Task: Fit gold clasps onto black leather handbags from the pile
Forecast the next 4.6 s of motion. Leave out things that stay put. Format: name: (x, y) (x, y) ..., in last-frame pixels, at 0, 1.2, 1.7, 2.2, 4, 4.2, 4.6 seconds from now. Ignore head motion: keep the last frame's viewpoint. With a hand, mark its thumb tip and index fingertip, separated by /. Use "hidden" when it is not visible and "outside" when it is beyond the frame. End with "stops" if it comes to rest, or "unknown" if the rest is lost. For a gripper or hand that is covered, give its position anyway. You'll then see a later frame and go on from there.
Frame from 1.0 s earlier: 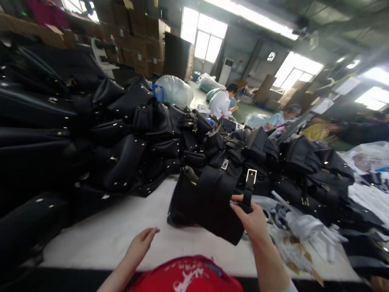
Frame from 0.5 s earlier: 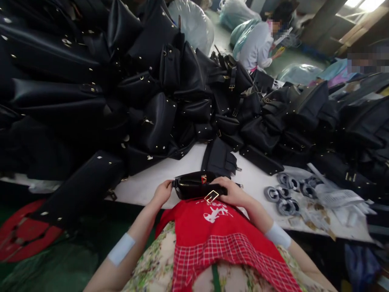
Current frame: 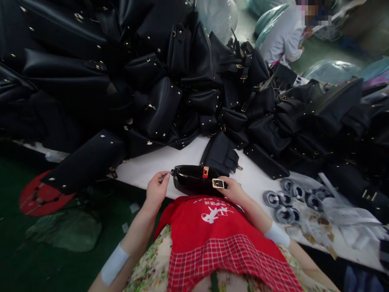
black handbag with buckle strap: (196, 180) hidden hidden (202, 192) (197, 188) (203, 187) (204, 189)

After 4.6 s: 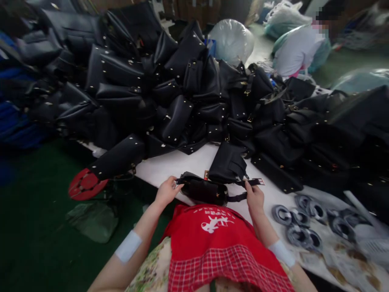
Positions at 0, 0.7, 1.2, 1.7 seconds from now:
right hand: (245, 182)/(242, 187) (252, 177)/(244, 179) (245, 199)/(241, 202) (236, 187)/(235, 184)

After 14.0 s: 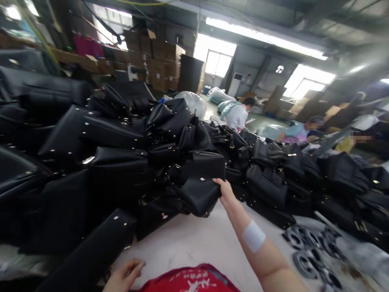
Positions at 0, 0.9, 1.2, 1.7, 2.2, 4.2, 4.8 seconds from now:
black handbag with gold clasp: (201, 193) (276, 228) (273, 223) (272, 229) (272, 230) (271, 228) (263, 225)
right hand: (211, 181)/(213, 179) (287, 236)/(284, 227) (285, 235)/(281, 222) (289, 245)/(285, 229) (283, 242)/(283, 232) (278, 235)/(280, 229) (281, 227)/(275, 222)

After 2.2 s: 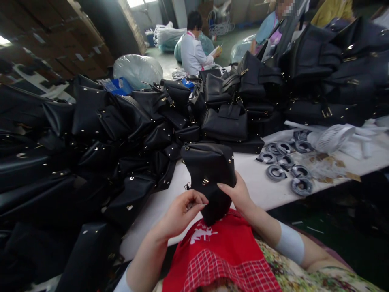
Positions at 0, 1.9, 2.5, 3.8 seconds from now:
black handbag with gold clasp: (210, 177) (218, 172) (213, 172) (220, 168)
left hand: (203, 205)/(201, 209) (201, 198)/(200, 210) (196, 198)/(198, 195) (187, 198)/(189, 196)
right hand: (219, 183)/(224, 172) (224, 176)/(229, 167) (229, 165)/(225, 163) (224, 171)/(228, 161)

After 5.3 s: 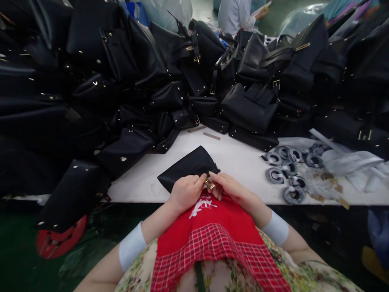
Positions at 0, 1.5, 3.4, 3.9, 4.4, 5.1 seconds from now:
black handbag with gold clasp: (190, 170) (192, 167) (197, 157) hidden hidden hidden
black handbag with studded base: (70, 195) (70, 195) (70, 195) (70, 195) (70, 195) (41, 212)
left hand: (203, 184)/(205, 177) (192, 178)/(195, 181) unknown
right hand: (208, 173)/(209, 192) (196, 171)/(198, 186) (217, 148)/(219, 141) unknown

